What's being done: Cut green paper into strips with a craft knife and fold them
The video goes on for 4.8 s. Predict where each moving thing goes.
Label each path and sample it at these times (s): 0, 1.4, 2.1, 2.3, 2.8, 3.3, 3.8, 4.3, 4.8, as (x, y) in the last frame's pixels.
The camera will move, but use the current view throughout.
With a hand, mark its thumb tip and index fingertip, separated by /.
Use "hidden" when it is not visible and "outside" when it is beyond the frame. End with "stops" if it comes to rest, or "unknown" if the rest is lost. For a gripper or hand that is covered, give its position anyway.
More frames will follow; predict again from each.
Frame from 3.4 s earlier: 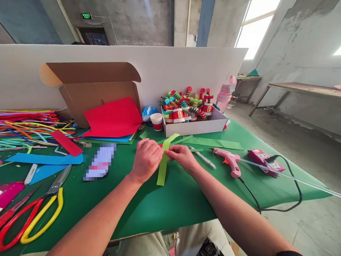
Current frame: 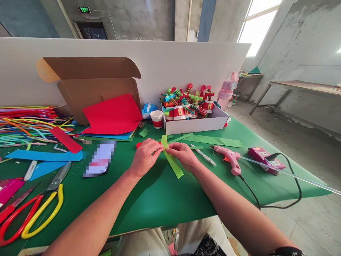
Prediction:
left hand: (163, 147)/(165, 149) (162, 147)/(164, 150) (162, 147)/(163, 152) (161, 147)/(163, 154) (160, 146)/(162, 149) (154, 141)/(152, 148) (164, 145)/(163, 148) (165, 149)/(162, 152) (163, 149)/(163, 152)

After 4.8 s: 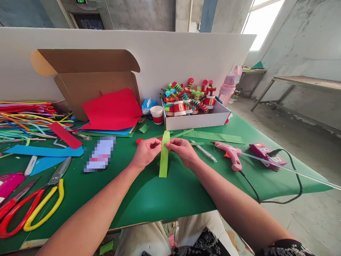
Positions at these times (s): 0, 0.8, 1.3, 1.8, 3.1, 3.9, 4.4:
light green paper strip: (165, 146) (165, 147) (166, 148) (165, 147) (164, 148) (168, 153) (164, 156)
left hand: (164, 144)/(163, 148) (164, 144)/(163, 147) (163, 142)/(164, 141) (164, 142)/(164, 142) (163, 142)/(164, 146) (146, 142)/(154, 144) (153, 159)/(170, 148)
right hand: (163, 145)/(166, 146) (164, 144)/(166, 146) (166, 142)/(167, 144) (166, 142)/(166, 144) (165, 143)/(165, 146) (162, 150)/(163, 151) (161, 158)/(161, 159)

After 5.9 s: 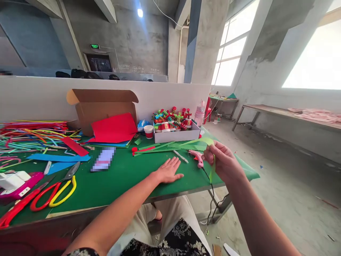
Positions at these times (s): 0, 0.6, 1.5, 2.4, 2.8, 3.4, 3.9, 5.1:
light green paper strip: (211, 148) (194, 159) (152, 188) (150, 182) (148, 183) (148, 184) (148, 184) (145, 182)
left hand: (184, 177)/(183, 164) (203, 231)/(213, 217) (128, 187)/(143, 176) (149, 185)/(152, 184) (144, 185)/(147, 185) (143, 183)/(142, 187) (143, 182)/(142, 187) (149, 186)/(154, 183)
right hand: (211, 145)/(212, 154) (195, 164)/(192, 165) (169, 181)/(169, 185) (155, 185)/(154, 186) (156, 183)/(156, 186) (153, 182)/(155, 184) (153, 181)/(155, 183) (162, 183)/(162, 180)

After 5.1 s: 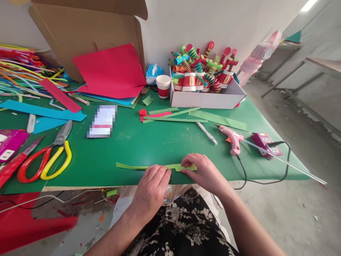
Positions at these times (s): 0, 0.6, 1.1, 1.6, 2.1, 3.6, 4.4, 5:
right hand: (181, 170)/(183, 168) (178, 166)/(177, 169) (178, 162)/(177, 168) (177, 163)/(178, 167) (178, 161)/(179, 165) (198, 162)/(200, 165) (199, 162)/(200, 166) (200, 160)/(201, 161)

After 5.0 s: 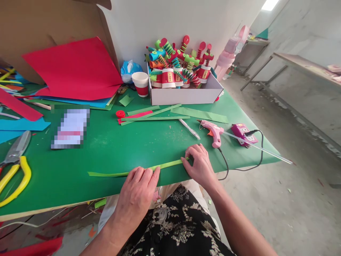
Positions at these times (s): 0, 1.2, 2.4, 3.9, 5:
light green paper strip: (148, 169) (143, 170) (146, 170) (141, 172) (139, 171)
left hand: (152, 181)/(159, 167) (148, 182)/(160, 165) (150, 182)/(160, 166) (108, 179)/(117, 166) (103, 177)/(104, 184)
right hand: (184, 157)/(184, 157) (164, 186)/(160, 167) (189, 158)/(187, 156) (142, 201)/(140, 166) (142, 198)/(138, 169)

